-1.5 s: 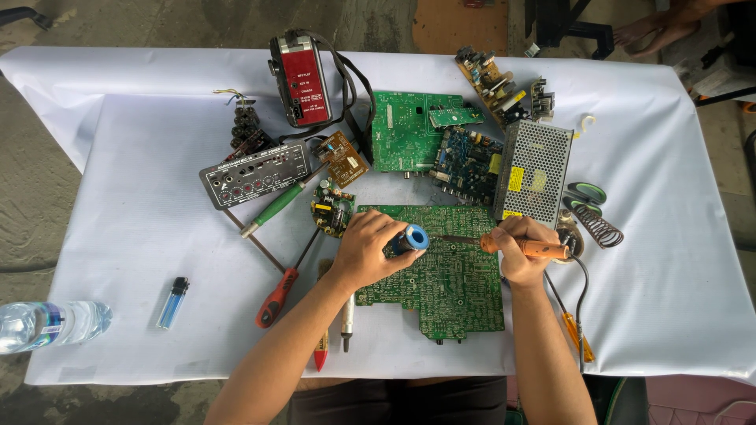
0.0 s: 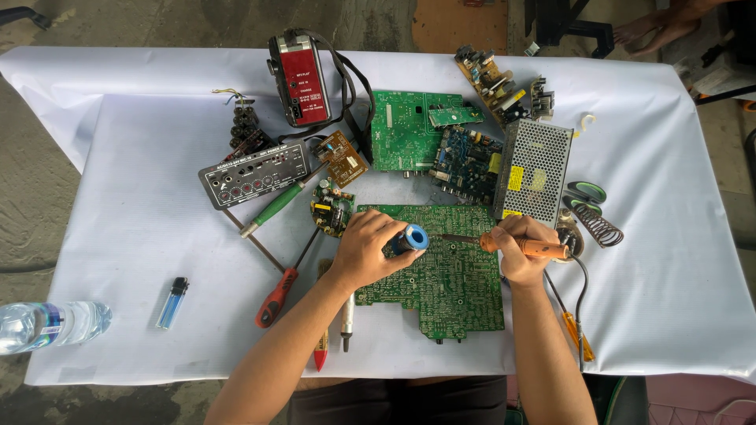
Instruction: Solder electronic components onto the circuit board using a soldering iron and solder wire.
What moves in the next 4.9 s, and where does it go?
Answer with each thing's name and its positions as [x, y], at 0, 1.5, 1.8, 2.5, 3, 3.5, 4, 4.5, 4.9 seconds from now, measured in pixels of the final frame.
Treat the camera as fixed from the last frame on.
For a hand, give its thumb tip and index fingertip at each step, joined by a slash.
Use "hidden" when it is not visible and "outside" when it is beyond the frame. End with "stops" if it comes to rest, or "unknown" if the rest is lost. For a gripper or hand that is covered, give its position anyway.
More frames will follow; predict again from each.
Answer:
blue spool of solder wire: [410, 240] [410, 239] [410, 239] [408, 243] [405, 247] [401, 249] stops
left hand: [420, 253]/[408, 231] [420, 253]/[409, 232] [421, 252]/[409, 231] [419, 255]/[406, 235] [418, 259]/[405, 239] [414, 260]/[400, 246] [412, 261]/[397, 250] [411, 261]/[391, 254] [411, 261]/[391, 256]
right hand: [494, 226]/[505, 248] [494, 227]/[505, 249] [494, 226]/[506, 248] [490, 229]/[504, 251] [493, 233]/[508, 255] [491, 236]/[506, 257] stops

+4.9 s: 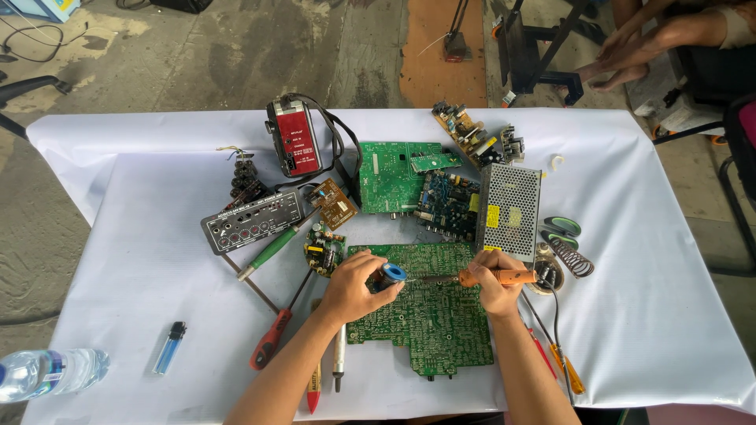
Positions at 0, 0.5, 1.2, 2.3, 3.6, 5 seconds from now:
blue spool of solder wire: [389, 277] [389, 276] [388, 276] [388, 277] [394, 282] [405, 289]
orange-handled soldering iron: [475, 279] [476, 277] [475, 277] [476, 279] [478, 278] [437, 276]
left hand: [400, 286]/[381, 282] [399, 286]/[381, 282] [398, 285]/[380, 283] [399, 286]/[380, 283] [403, 294]/[388, 284] [410, 303]/[407, 285]
right hand: [471, 263]/[487, 281] [472, 261]/[488, 280] [472, 263]/[486, 281] [472, 264]/[486, 283] [474, 261]/[489, 280] [427, 290]/[429, 283]

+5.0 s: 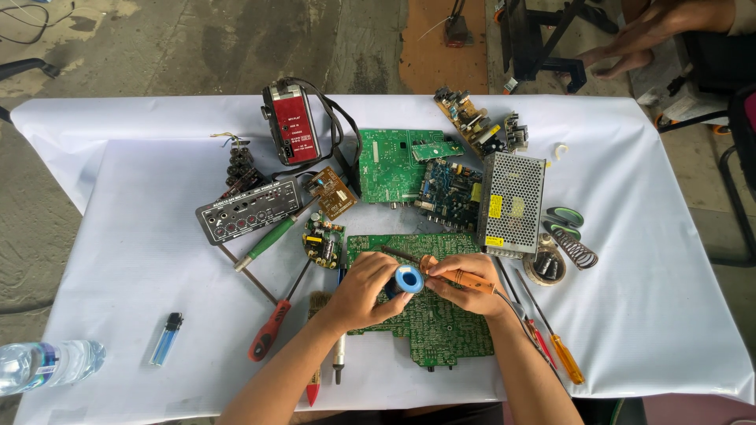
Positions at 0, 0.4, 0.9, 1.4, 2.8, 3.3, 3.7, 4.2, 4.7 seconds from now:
blue spool of solder wire: [404, 281] [401, 284] [400, 278] [397, 274] [390, 280] stops
orange-handled soldering iron: [437, 268] [436, 270] [442, 267] [443, 266] [478, 260] [477, 262] stops
left hand: [410, 295]/[407, 277] [414, 301]/[411, 279] [410, 289]/[404, 271] [408, 284]/[400, 271] [401, 288]/[388, 279] [398, 284]/[382, 278] stops
right hand: [427, 282]/[429, 276] [427, 278]/[427, 279] [433, 274]/[434, 275] [437, 272]/[435, 273] [494, 235]/[482, 256] [487, 239]/[481, 261] [483, 243]/[480, 264] stops

